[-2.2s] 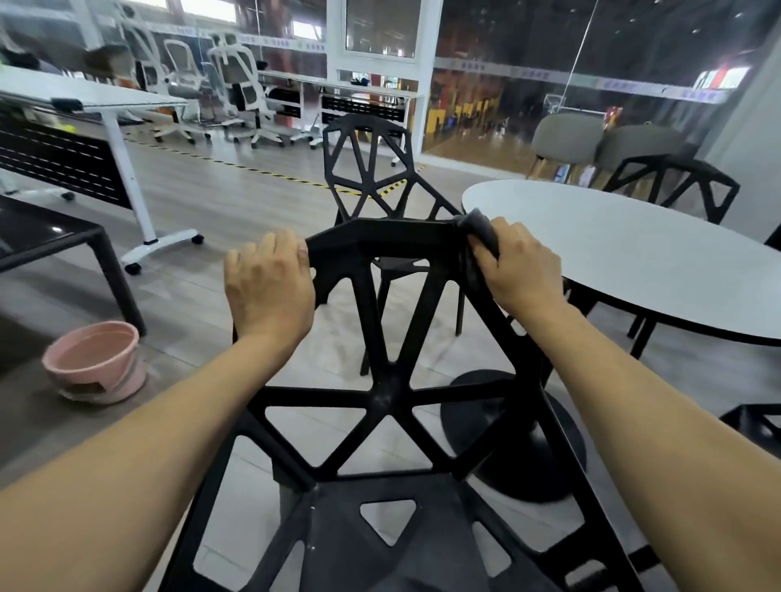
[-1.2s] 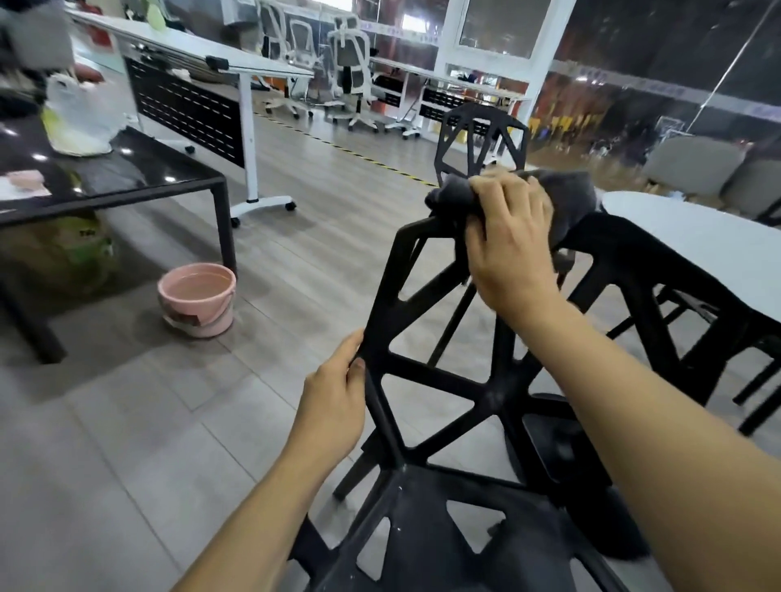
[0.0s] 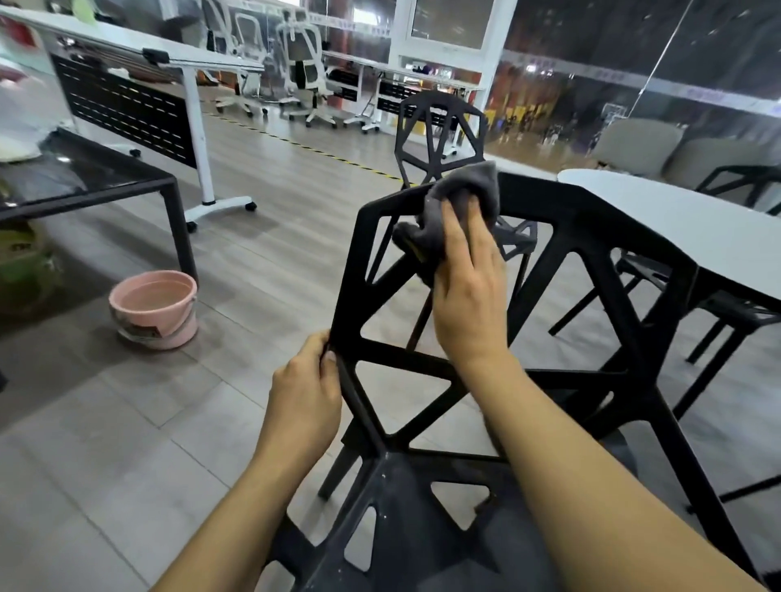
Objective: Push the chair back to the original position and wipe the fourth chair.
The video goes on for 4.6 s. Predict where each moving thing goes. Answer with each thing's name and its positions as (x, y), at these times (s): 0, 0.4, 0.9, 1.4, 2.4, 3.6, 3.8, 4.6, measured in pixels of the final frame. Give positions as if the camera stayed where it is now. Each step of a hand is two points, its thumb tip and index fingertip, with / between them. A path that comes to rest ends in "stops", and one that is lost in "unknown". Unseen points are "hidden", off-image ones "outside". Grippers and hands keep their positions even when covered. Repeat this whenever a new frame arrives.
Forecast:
dark grey cloth: (449, 217) (362, 319) (360, 301) (378, 290) (499, 175) (485, 309) (486, 315) (490, 234)
left hand: (326, 352)/(344, 331) (325, 366)/(345, 354) (325, 362)/(342, 350) (333, 377)/(345, 334) (415, 164)/(412, 182) (413, 175)/(398, 187) (413, 175)/(399, 184) (430, 194)/(453, 167)
right hand: (452, 260)/(454, 208) (360, 355)/(355, 321) (348, 334)/(339, 289) (376, 331)/(369, 283) (469, 212)/(472, 162) (488, 349)/(468, 301) (484, 353)/(461, 318) (505, 246)/(511, 220)

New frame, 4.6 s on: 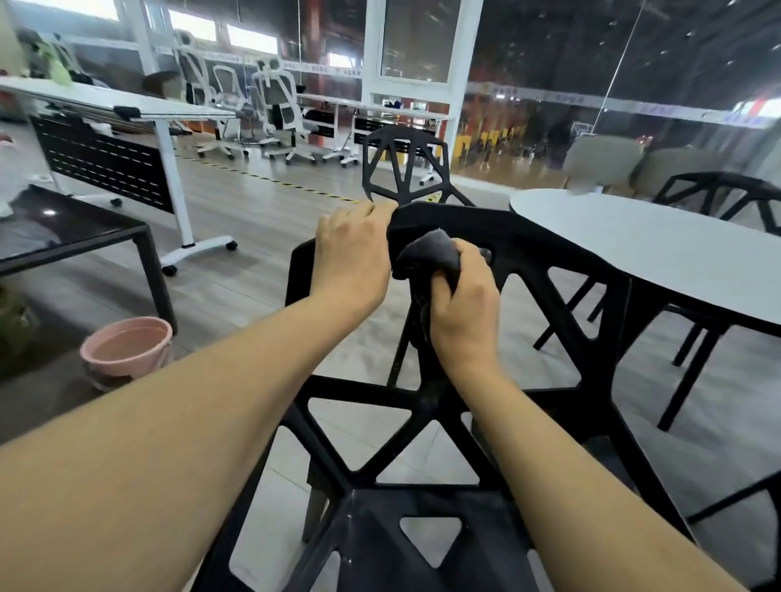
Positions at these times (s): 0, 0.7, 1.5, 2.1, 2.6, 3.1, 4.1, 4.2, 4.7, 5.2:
dark grey cloth: (430, 262) (414, 256) (536, 335) (465, 278) (480, 283) (512, 346) (447, 370) (440, 374) (369, 486) (294, 369)
left hand: (367, 229)/(389, 202) (368, 225)/(386, 196) (368, 230)/(386, 201) (365, 228)/(382, 197) (362, 228)/(383, 194) (352, 261)/(368, 202) (245, 512)/(248, 427) (245, 510)/(251, 424) (252, 507)/(259, 421) (238, 492)/(259, 438)
right hand: (444, 273)/(449, 248) (426, 253)/(418, 252) (593, 304)/(596, 298) (472, 293)/(505, 271) (494, 289)/(511, 258) (533, 351)/(551, 317) (454, 397)/(457, 358) (449, 402)/(453, 363) (369, 513)/(357, 477) (300, 422)/(290, 373)

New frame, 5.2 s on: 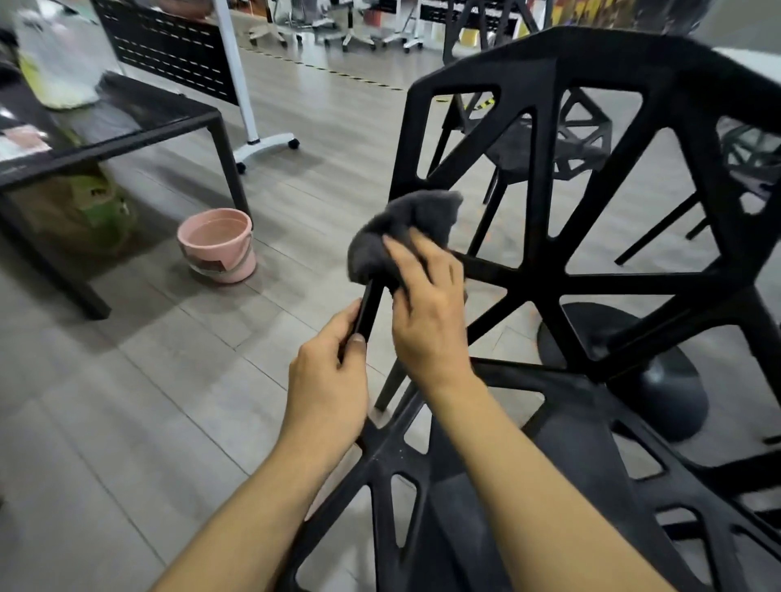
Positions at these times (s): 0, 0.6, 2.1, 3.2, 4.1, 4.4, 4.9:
dark grey cloth: (400, 232) (399, 291) (401, 310) (422, 376) (404, 429) (412, 409) (382, 487)
left hand: (353, 337)/(370, 293) (351, 332)/(368, 293) (353, 332)/(376, 304) (355, 334)/(381, 311) (352, 336)/(385, 313) (313, 398)/(333, 381) (321, 432)/(349, 416)
right hand: (404, 286)/(396, 236) (408, 320)/(402, 278) (411, 335)/(407, 293) (432, 408)/(424, 380) (409, 467)/(394, 427) (422, 445)/(419, 409) (385, 545)/(380, 496)

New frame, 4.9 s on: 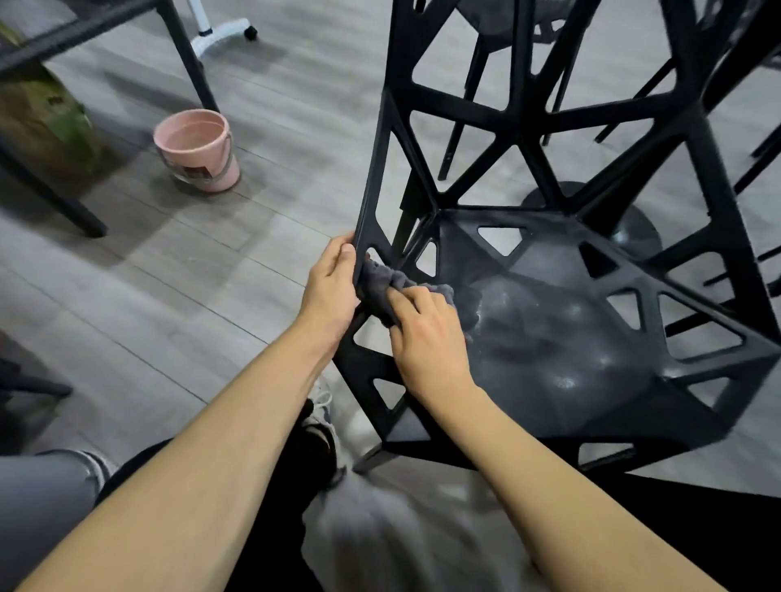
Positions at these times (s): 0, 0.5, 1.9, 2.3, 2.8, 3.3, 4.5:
dark grey cloth: (397, 290) (386, 291) (363, 129) (332, 296) (355, 148) (350, 320) (529, 243)
left hand: (346, 249)/(366, 238) (348, 249)/(361, 226) (345, 328)/(338, 323) (314, 375)/(310, 387) (268, 251)/(293, 242) (349, 261)/(360, 261) (443, 326)/(432, 275)
right hand: (403, 324)/(395, 301) (395, 325)/(387, 321) (357, 147)/(366, 148) (324, 331)/(329, 315) (361, 141)/(371, 117) (329, 349)/(331, 320) (528, 263)/(526, 244)

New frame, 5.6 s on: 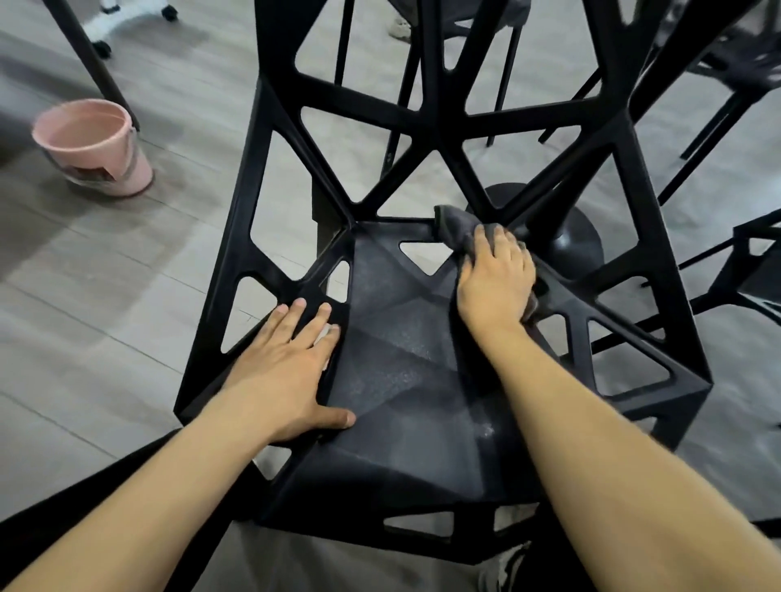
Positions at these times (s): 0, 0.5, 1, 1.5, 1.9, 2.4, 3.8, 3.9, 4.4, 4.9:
dark grey cloth: (473, 238) (457, 230) (435, 315) (323, 443) (507, 369) (448, 458) (473, 250) (475, 235) (510, 234) (365, 226)
left hand: (361, 409)/(339, 312) (362, 411)/(340, 315) (317, 367)/(322, 311) (285, 355)/(325, 309) (334, 381)/(342, 340) (337, 375)/(342, 343) (415, 400)/(407, 359) (418, 399)/(409, 359) (422, 320)/(406, 281) (394, 312)/(375, 287)
right hand: (470, 260)/(485, 234) (466, 253)/(469, 231) (462, 343)/(453, 310) (322, 504)/(314, 442) (506, 410)/(508, 377) (463, 499)/(475, 450) (483, 277)/(488, 246) (483, 263)/(490, 234) (508, 247)/(502, 235) (374, 238)/(370, 228)

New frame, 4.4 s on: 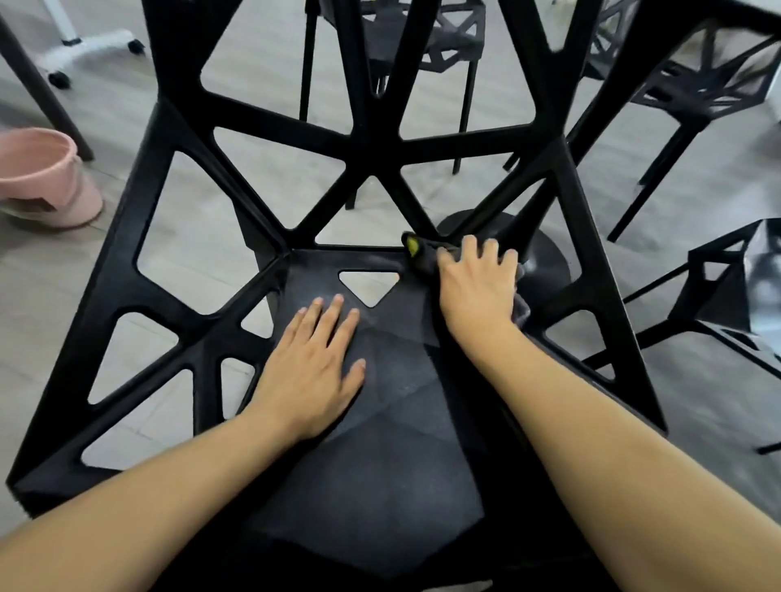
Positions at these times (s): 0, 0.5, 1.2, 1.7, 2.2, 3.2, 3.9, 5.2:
dark grey cloth: (458, 262) (301, 257) (453, 262) (444, 298) (568, 124) (561, 182) (630, 327) (482, 395)
left hand: (360, 359)/(347, 315) (328, 352)/(311, 323) (319, 353)/(306, 323) (328, 353)/(317, 330) (388, 361)/(380, 326) (390, 364)/(382, 327) (390, 364)/(382, 328) (410, 376)/(399, 335)
right hand: (456, 276)/(451, 263) (311, 269)/(309, 258) (453, 267)/(449, 258) (469, 302)/(466, 283) (549, 146)/(579, 114) (569, 187)/(591, 164) (632, 362)/(643, 338) (491, 442)/(467, 398)

